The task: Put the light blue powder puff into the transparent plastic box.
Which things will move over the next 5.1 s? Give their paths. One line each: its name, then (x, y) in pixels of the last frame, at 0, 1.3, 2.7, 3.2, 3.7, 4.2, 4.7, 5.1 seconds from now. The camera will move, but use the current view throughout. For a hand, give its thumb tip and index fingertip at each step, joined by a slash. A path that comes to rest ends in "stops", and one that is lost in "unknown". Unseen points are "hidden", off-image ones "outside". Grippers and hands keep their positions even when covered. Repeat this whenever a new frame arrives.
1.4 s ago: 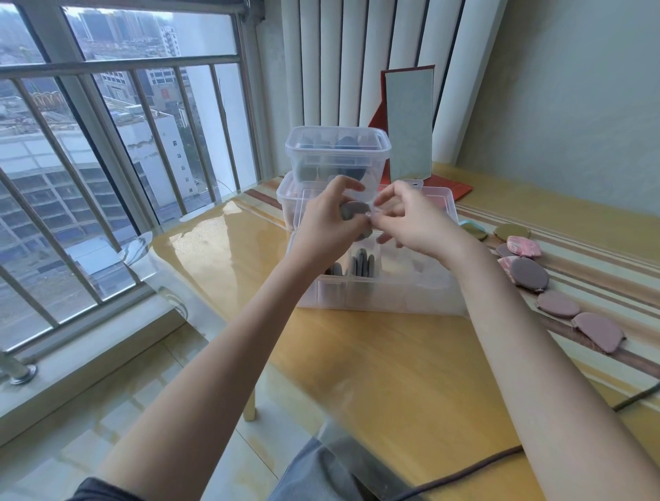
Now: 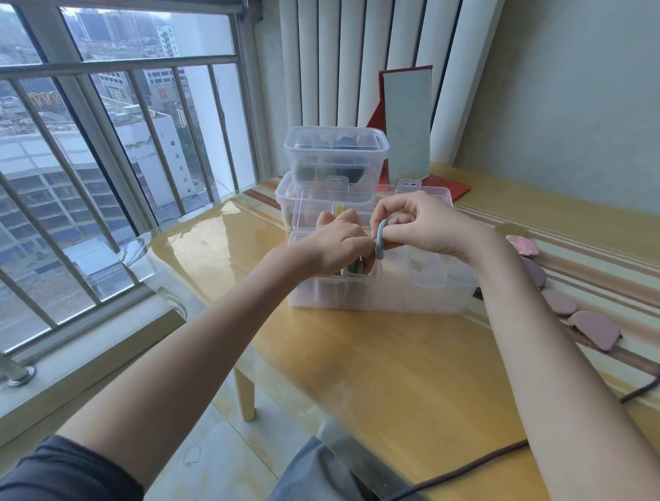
light blue powder puff: (379, 239) (370, 244) (375, 249) (370, 257) (371, 263) (370, 261) stops
left hand: (374, 232)/(365, 265) (374, 253)/(379, 246) (370, 258)/(358, 264) (372, 260)/(366, 247) (347, 241)/(359, 248) (351, 238)/(357, 240) (352, 243)/(358, 243) (351, 242)/(361, 235)
right hand: (384, 235)/(373, 237) (367, 247)/(353, 245) (381, 253)/(366, 246) (374, 250)/(356, 255) (376, 244)/(356, 259) (368, 253)/(367, 241) (363, 251)/(369, 258) (362, 228)/(374, 238)

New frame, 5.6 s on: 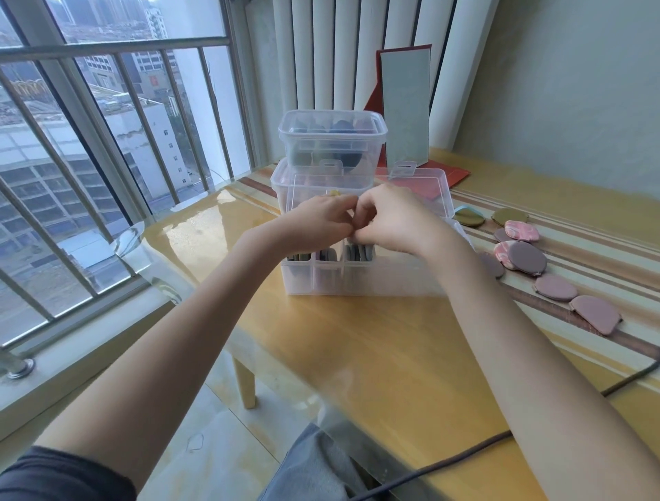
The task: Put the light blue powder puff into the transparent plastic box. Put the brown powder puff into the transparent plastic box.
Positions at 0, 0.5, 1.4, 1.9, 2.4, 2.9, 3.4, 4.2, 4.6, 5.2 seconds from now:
brown powder puff: (492, 265) (492, 265) (492, 265) (492, 265) (492, 265) (492, 265) (485, 254) (478, 240) hidden hidden
round brown powder puff: (527, 257) (527, 257) (527, 257) (527, 257) (527, 257) hidden hidden (507, 237) (501, 234) (504, 238)
brown teardrop powder puff: (502, 236) (502, 236) (502, 236) (502, 236) (502, 236) (502, 236) (502, 236) (502, 236) (515, 244) (524, 234)
left hand: (344, 227)/(354, 229) (348, 248)/(370, 221) (354, 238)/(363, 226) (345, 222)/(354, 217) (344, 228)/(352, 227) (391, 198)/(397, 201) (507, 285)/(496, 248) (490, 243)/(480, 227) (478, 243)/(485, 224) (477, 248)/(501, 231)
right hand: (356, 237)/(352, 236) (353, 248)/(352, 220) (357, 241)/(354, 217) (359, 239)/(361, 241) (363, 229)/(351, 241) (423, 199)/(408, 196) (502, 262)/(490, 254) (540, 242)/(519, 228) (524, 234)/(512, 230) (525, 236)/(522, 230)

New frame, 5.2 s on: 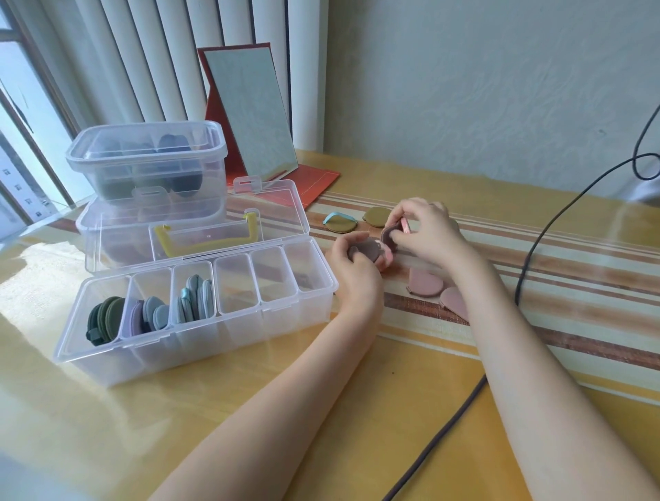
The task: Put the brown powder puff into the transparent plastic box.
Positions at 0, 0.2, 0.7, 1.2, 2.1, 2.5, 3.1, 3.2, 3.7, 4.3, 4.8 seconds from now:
round brown powder puff: (366, 250) (366, 249) hidden hidden (192, 236) (221, 243) (220, 237) (234, 263) (226, 296) (225, 300) (239, 299)
brown teardrop powder puff: (390, 236) (394, 233) (365, 237) (346, 210) (187, 231) (206, 236) (187, 217) (197, 217) (216, 223) (219, 230) (228, 248)
left hand: (349, 259)/(368, 237) (350, 256)/(369, 234) (341, 229)/(346, 222) (339, 185)/(339, 180) (194, 204)/(193, 211) (213, 215)/(207, 213) (188, 219)/(195, 214) (193, 222)/(202, 215) (199, 210)/(195, 208) (202, 211)/(203, 208) (220, 227)/(222, 228)
right hand: (392, 236)/(388, 231) (391, 234)/(394, 227) (362, 232)/(371, 228) (340, 205)/(345, 196) (223, 285)/(215, 270) (231, 239)/(234, 235) (242, 230)/(237, 222) (249, 253)/(237, 252) (243, 275)/(220, 283) (219, 302)/(203, 288) (214, 215)/(241, 216)

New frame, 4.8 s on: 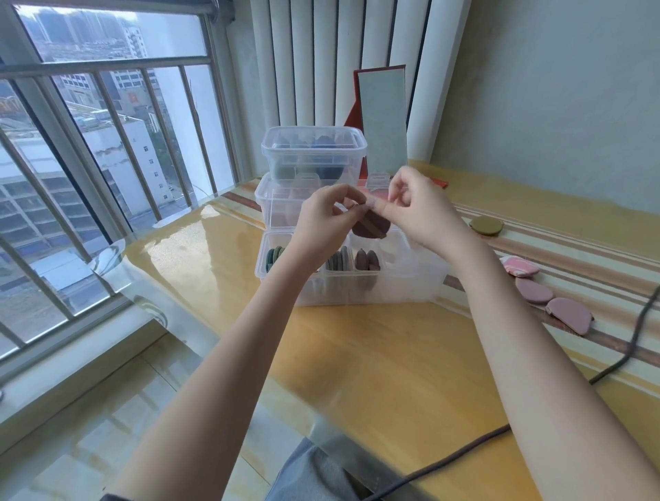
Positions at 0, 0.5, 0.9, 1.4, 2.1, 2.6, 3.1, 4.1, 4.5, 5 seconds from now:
brown teardrop powder puff: (370, 222) (356, 244) (363, 235) (360, 249) (355, 253) (361, 258) stops
left hand: (363, 207)/(363, 208) (331, 202)/(336, 206) (342, 213)/(350, 222) (341, 215)/(349, 229) (346, 222)/(353, 227) (354, 230)/(358, 235) (361, 238)/(366, 233) (353, 238)/(362, 242) (351, 224)/(369, 226) (364, 237)/(369, 222)
right hand: (365, 196)/(383, 200) (371, 241)/(354, 240) (370, 233)/(361, 232) (366, 245)/(348, 243) (363, 231)/(347, 237) (366, 265)/(352, 247) (366, 263)/(370, 270) (382, 247)/(382, 266) (390, 233)/(368, 257) (386, 239)/(362, 260)

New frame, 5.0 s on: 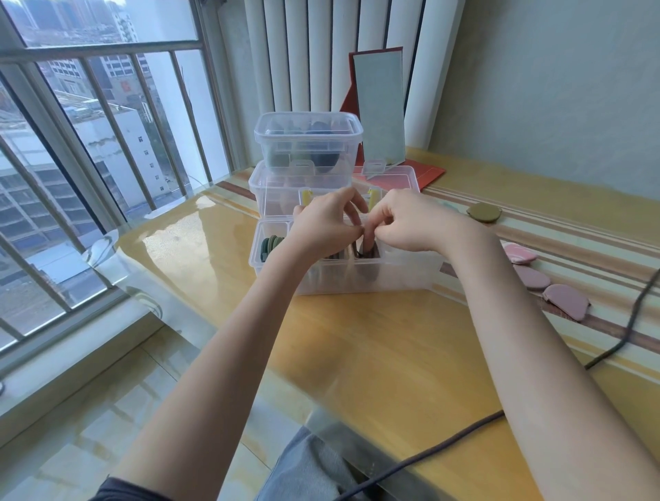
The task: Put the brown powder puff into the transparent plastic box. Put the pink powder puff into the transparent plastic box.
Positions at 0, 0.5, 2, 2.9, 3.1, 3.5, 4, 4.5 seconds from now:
oval pink powder puff: (533, 278) (533, 278) (533, 278) (532, 261) (532, 259) (532, 254) (488, 236) (487, 240)
half-round pink powder puff: (567, 301) (567, 301) (567, 301) (583, 303) (585, 297) (592, 261) (534, 236) (505, 243)
pink and white marbled puff: (519, 253) (519, 253) (519, 253) (519, 253) (519, 253) (519, 253) (520, 244) (520, 234)
left hand: (360, 225)/(365, 209) (355, 217)/(362, 212) (344, 201)/(350, 207) (537, 291)/(535, 272) (553, 294)/(542, 270) (522, 250)/(523, 256) (512, 241)/(494, 226) (470, 243)/(473, 224)
right hand: (383, 227)/(359, 248) (362, 244)/(361, 250) (385, 215)/(349, 229) (534, 291)/(546, 278) (552, 291)/(545, 284) (545, 251)/(552, 235) (508, 216)/(533, 219) (513, 232)/(522, 221)

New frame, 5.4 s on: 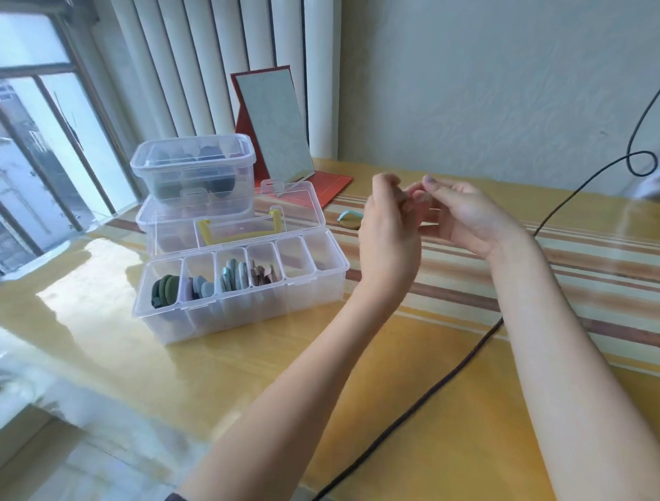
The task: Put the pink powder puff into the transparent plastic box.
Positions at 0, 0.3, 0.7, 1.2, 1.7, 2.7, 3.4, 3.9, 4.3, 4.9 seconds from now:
oval pink powder puff: (322, 204) (291, 184) (230, 209) (233, 213) (237, 216) (223, 217) (230, 215) (243, 217) stops
half-round pink powder puff: hidden hidden hidden hidden (277, 225) (288, 252) (288, 267) stops
pink and white marbled puff: (416, 197) (325, 187) (265, 200) (268, 210) (275, 209) (260, 202) (267, 206) (282, 214) (295, 248) (293, 264)
pink marbled powder puff: hidden (332, 212) (277, 228) (278, 271) (274, 277) stops
left hand: (413, 203)/(395, 185) (320, 195)/(301, 178) (262, 212)/(251, 199) (268, 219)/(240, 203) (276, 219)/(250, 202) (262, 212)/(234, 202) (264, 215)/(242, 204) (280, 221)/(257, 209) (242, 215)/(238, 206) (248, 224)/(244, 206)
right hand: (419, 181)/(404, 196) (337, 205)/(331, 182) (290, 218)/(278, 206) (291, 259)/(277, 271) (296, 230)/(290, 234) (296, 232)/(287, 243) (294, 244)/(275, 256) (288, 204)/(281, 198) (313, 243)/(294, 254) (284, 247)/(272, 234)

